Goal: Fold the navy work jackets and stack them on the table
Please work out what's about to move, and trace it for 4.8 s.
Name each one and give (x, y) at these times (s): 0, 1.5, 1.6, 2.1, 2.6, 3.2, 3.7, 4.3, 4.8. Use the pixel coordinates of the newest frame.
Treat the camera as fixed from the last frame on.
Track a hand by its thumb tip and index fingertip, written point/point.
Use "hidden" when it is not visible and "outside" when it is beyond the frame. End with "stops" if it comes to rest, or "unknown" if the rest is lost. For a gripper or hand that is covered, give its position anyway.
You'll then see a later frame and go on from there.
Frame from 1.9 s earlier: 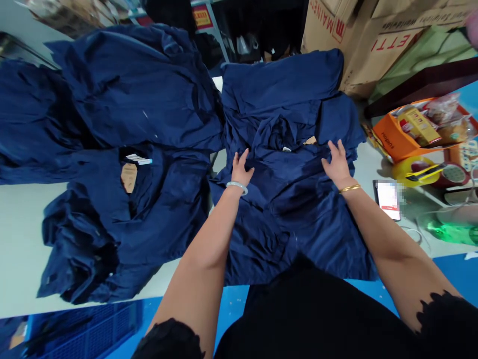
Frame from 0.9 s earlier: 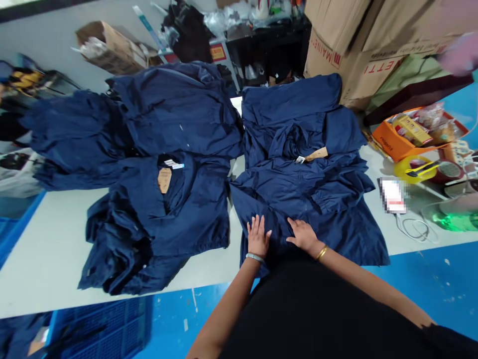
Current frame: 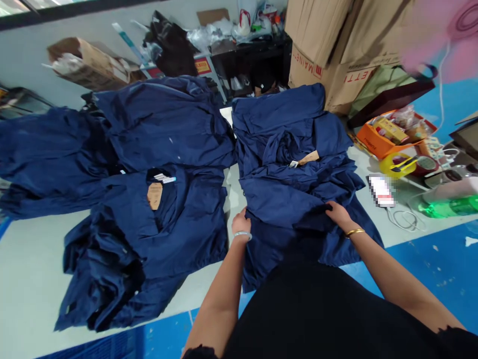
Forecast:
left hand: (246, 219)/(245, 207) (263, 210)/(278, 209) (261, 212)/(275, 213) (278, 211)/(277, 211) (265, 220)/(252, 215) (281, 206)/(281, 200) (282, 177)/(271, 180) (281, 184)/(272, 184) (290, 187)/(279, 190)
right hand: (327, 211)/(323, 204) (301, 217)/(304, 222) (306, 218)/(310, 226) (341, 205)/(336, 190) (341, 202)/(338, 191) (308, 176)/(302, 172) (298, 186)/(291, 181) (299, 185)/(295, 182) (300, 178)/(294, 181)

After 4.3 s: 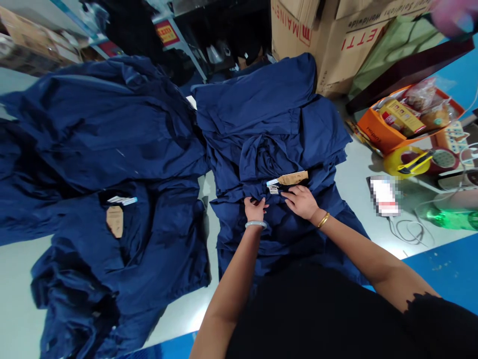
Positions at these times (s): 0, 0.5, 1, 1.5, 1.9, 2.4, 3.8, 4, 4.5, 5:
navy work jacket with brown tag: (280, 219) (281, 221) (281, 218) (285, 215) (284, 215) (290, 229) (249, 108) (254, 110) (256, 113) (264, 115)
left hand: (265, 197)/(255, 198) (273, 208)/(261, 209) (270, 206)/(257, 200) (248, 221)/(232, 190) (245, 220)/(210, 217) (256, 234)/(246, 221) unknown
right hand: (285, 200)/(281, 194) (286, 194)/(279, 196) (281, 196)/(275, 196) (316, 191)/(312, 168) (316, 191)/(330, 174) (322, 213)/(320, 204) (306, 60)/(321, 40) (293, 85)/(296, 66) (284, 94)/(287, 67) unknown

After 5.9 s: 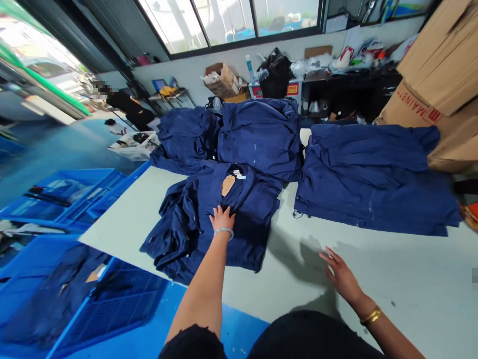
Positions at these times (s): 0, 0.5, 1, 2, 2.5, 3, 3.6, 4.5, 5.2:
navy work jacket with brown tag: (217, 217) (224, 219) (252, 228) (307, 243) (348, 278) (355, 281) (331, 249) (326, 248) (325, 244)
left hand: (233, 213)/(229, 208) (274, 231)/(275, 235) (284, 272)/(291, 270) (360, 312)/(357, 304) (326, 227)/(323, 213) (320, 271)/(323, 267) (303, 238)/(295, 227) (314, 196)/(315, 186) (313, 200)/(310, 187)
right hand: (326, 269)/(318, 256) (304, 259)/(299, 258) (301, 264)/(300, 259) (359, 292)/(356, 294) (476, 331)/(463, 312) (425, 253)/(447, 250) (394, 187)/(405, 168) (380, 212)/(378, 192) (385, 205)/(385, 192)

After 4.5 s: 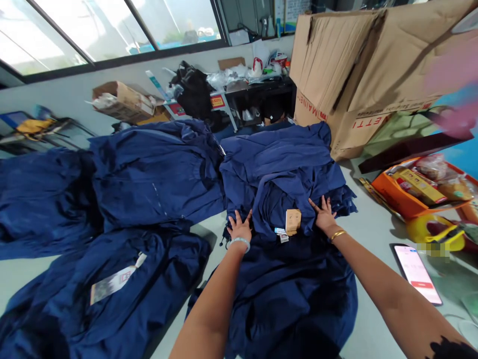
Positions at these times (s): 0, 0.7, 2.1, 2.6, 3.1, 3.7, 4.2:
navy work jacket with brown tag: (288, 269) (282, 266) (276, 294) (293, 305) (296, 315) (303, 322) (294, 304)
left hand: (250, 226)/(250, 212) (248, 233)/(242, 218) (262, 343)/(256, 347) (257, 330)/(252, 321) outside outside (256, 305)/(243, 288)
right hand: (316, 219)/(309, 199) (315, 214)/(313, 200) outside/(313, 338) (413, 349)/(385, 330) (330, 334)/(313, 320) (373, 274)/(389, 254) (338, 331)/(330, 304)

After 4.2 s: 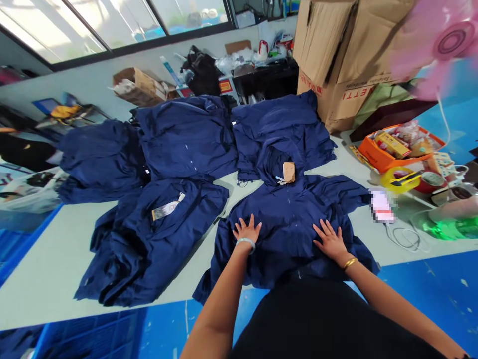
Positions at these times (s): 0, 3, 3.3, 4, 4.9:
left hand: (260, 223)/(251, 217) (228, 260)/(216, 259) unknown
right hand: (317, 239)/(313, 226) (314, 253)/(309, 242) (292, 248)/(288, 239) (294, 222)/(297, 212) (321, 223)/(322, 208)

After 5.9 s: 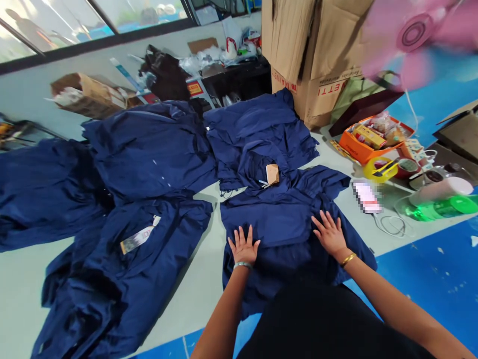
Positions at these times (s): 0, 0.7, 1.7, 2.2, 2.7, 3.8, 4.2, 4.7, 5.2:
left hand: (257, 241)/(250, 228) (283, 243)/(278, 228) (283, 228)/(286, 224) (264, 234)/(259, 230) (255, 243)/(251, 243) (277, 244)/(272, 228) (266, 210)/(261, 200) (265, 207)/(262, 199) unknown
right hand: (315, 230)/(311, 218) (329, 239)/(325, 227) (311, 210)/(308, 197) (323, 229)/(316, 222) (340, 226)/(336, 221) (304, 207)/(303, 203) (274, 194)/(270, 191) (274, 195)/(274, 196) (277, 191)/(277, 186)

